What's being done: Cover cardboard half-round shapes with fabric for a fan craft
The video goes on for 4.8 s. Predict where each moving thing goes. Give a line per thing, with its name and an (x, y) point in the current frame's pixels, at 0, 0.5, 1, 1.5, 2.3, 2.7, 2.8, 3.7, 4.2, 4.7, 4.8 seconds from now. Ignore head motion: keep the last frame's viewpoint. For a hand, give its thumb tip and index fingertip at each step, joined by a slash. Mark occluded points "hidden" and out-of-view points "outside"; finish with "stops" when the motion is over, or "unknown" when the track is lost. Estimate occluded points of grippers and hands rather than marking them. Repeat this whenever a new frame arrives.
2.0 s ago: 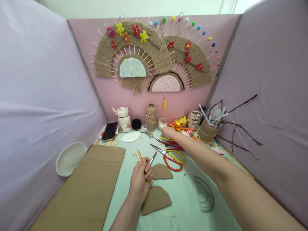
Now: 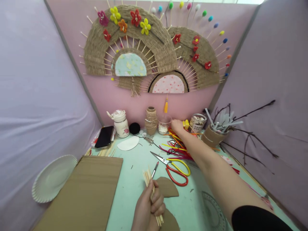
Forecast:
bundle of wooden sticks: (153, 198) (156, 198) (159, 202) (163, 206) (173, 210) (175, 213) (175, 213) (179, 216) (176, 211) (173, 204) (173, 204)
bunch of colorful pipe cleaners: (179, 146) (179, 146) (179, 146) (179, 146) (179, 146) (191, 148) (192, 148) (184, 149) (190, 158) stops
pink dotted fabric piece: (199, 149) (199, 149) (199, 149) (199, 149) (199, 149) (196, 145) (195, 145) (187, 149) (189, 155) stops
left hand: (153, 175)/(156, 184) (156, 176)/(158, 185) (158, 178)/(162, 187) (164, 184)/(168, 192) (174, 195)/(175, 193) (176, 190)/(178, 201) (176, 190)/(178, 200) (179, 192)/(183, 204) (177, 192)/(182, 205) (174, 191)/(181, 205) (174, 191)/(181, 205)
right hand: (169, 126)/(170, 122) (181, 132)/(184, 127) (189, 130)/(192, 127) (188, 121)/(184, 123) (186, 200)/(174, 188) (203, 167)/(198, 140) (199, 164)/(195, 140) (185, 157)/(184, 143) (189, 142)/(189, 139) (186, 141)/(187, 137) (187, 141)/(187, 137)

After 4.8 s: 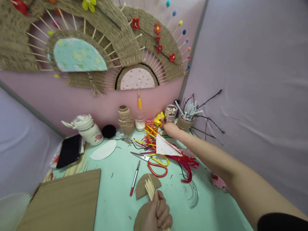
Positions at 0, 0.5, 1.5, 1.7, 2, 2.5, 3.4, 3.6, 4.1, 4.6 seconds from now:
bundle of wooden sticks: (155, 201) (158, 208) (150, 204) (149, 205) (150, 206) (148, 203) (152, 207) (150, 207) stops
bunch of colorful pipe cleaners: (165, 151) (165, 151) (165, 151) (165, 151) (165, 151) (165, 151) (165, 151) (167, 151) (163, 124) (162, 128)
pink dotted fabric piece: (166, 148) (166, 148) (166, 148) (166, 148) (166, 148) (166, 148) (166, 148) (165, 147) (164, 118) (167, 123)
left hand: (154, 190)/(162, 198) (153, 192)/(163, 198) (150, 188)/(150, 181) (151, 189)/(150, 183) (152, 188)/(151, 185) (150, 188)/(149, 183) (153, 190)/(152, 187) (149, 189)/(150, 190) stops
right hand: (163, 134)/(163, 130) (162, 132)/(162, 129) (146, 186)/(150, 185) (151, 188)/(152, 190) (157, 187)/(157, 191) (175, 138)/(177, 135) (167, 184)/(170, 184) (171, 161)/(171, 145) (168, 126)/(169, 120) (180, 135)/(176, 127)

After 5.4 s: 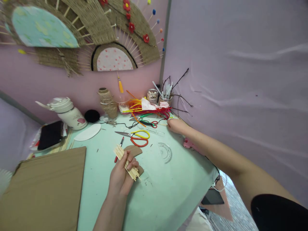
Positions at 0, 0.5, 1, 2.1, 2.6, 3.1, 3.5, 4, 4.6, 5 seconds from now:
bundle of wooden sticks: (127, 163) (129, 161) (163, 160) hidden hidden (162, 165) (160, 163) (163, 164) stops
left hand: (128, 152)/(129, 152) (134, 151)/(136, 155) (167, 158)/(167, 164) unknown
right hand: (167, 128)/(168, 125) (151, 144)/(149, 140) (174, 123)/(176, 120) outside (154, 173)/(152, 170) (162, 171)/(162, 175) (160, 169)/(162, 173) (162, 168)/(163, 168) (165, 166)/(162, 167) (164, 167)/(162, 168)

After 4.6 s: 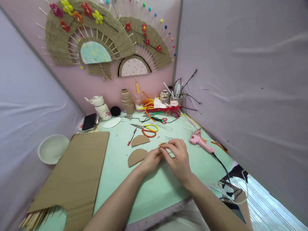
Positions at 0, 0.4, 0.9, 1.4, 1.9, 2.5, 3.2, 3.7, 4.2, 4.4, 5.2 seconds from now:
bundle of wooden sticks: (163, 148) (163, 148) (163, 149) (167, 150) (168, 155) (169, 154) (159, 147) (158, 149) (161, 149) (161, 150) (159, 148)
left hand: (165, 152)/(170, 153) (165, 153)/(170, 157) (166, 153)/(170, 156) (167, 155)/(170, 159) (169, 156)/(173, 159) (163, 156)/(167, 159) (161, 151)/(164, 153) (163, 153)/(166, 155) (163, 155)/(166, 159) (164, 155)/(168, 160) (163, 152)/(163, 159)
right hand: (163, 147)/(161, 148) (163, 148)/(161, 148) (178, 138)/(176, 140) (183, 126)/(181, 123) (172, 151)/(173, 158) (176, 150)/(179, 154) (200, 113)/(198, 114) (155, 150)/(154, 153) (158, 152)/(158, 155) (159, 155)/(155, 154) (157, 152)/(159, 154)

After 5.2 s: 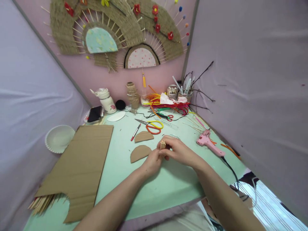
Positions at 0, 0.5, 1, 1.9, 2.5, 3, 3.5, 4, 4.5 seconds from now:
bundle of wooden sticks: (163, 147) (145, 133) (145, 136) (142, 140) (146, 141) (146, 140) (148, 140) (148, 141) (150, 142)
single wooden stick: hidden hidden hidden (179, 124) (188, 132) stops
left hand: (167, 151)/(167, 158) (149, 135)/(150, 143) (149, 135)/(150, 141) (148, 136)/(148, 139) (152, 138)/(153, 141) (151, 137)/(152, 140) (152, 138)/(153, 142) stops
right hand: (160, 151)/(163, 153) (145, 130)/(147, 130) (149, 126)/(150, 131) (174, 117)/(175, 120) (149, 131)/(152, 136) (150, 133)/(153, 136) (147, 132)/(152, 136) (148, 133)/(152, 134) (149, 135)/(154, 138)

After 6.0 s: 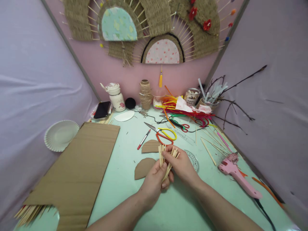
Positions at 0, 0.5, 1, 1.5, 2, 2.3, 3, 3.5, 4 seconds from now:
bundle of wooden sticks: (166, 162) (167, 162) (167, 164) (168, 166) (176, 175) (180, 184) (180, 183) (173, 188) (175, 190)
left hand: (168, 160)/(170, 164) (168, 160)/(170, 167) (165, 158)/(168, 169) (169, 163)/(172, 173) (180, 180)/(184, 185) (182, 186)/(188, 184) (185, 193)/(184, 187) (187, 192)/(183, 190) (183, 189)/(183, 193)
right hand: (162, 151)/(165, 154) (162, 152)/(165, 154) (164, 153)/(167, 156) (159, 157)/(162, 163) (169, 183)/(165, 176) (170, 186)/(169, 188) (162, 180)/(172, 193) (168, 198)/(164, 190) (171, 194)/(170, 202)

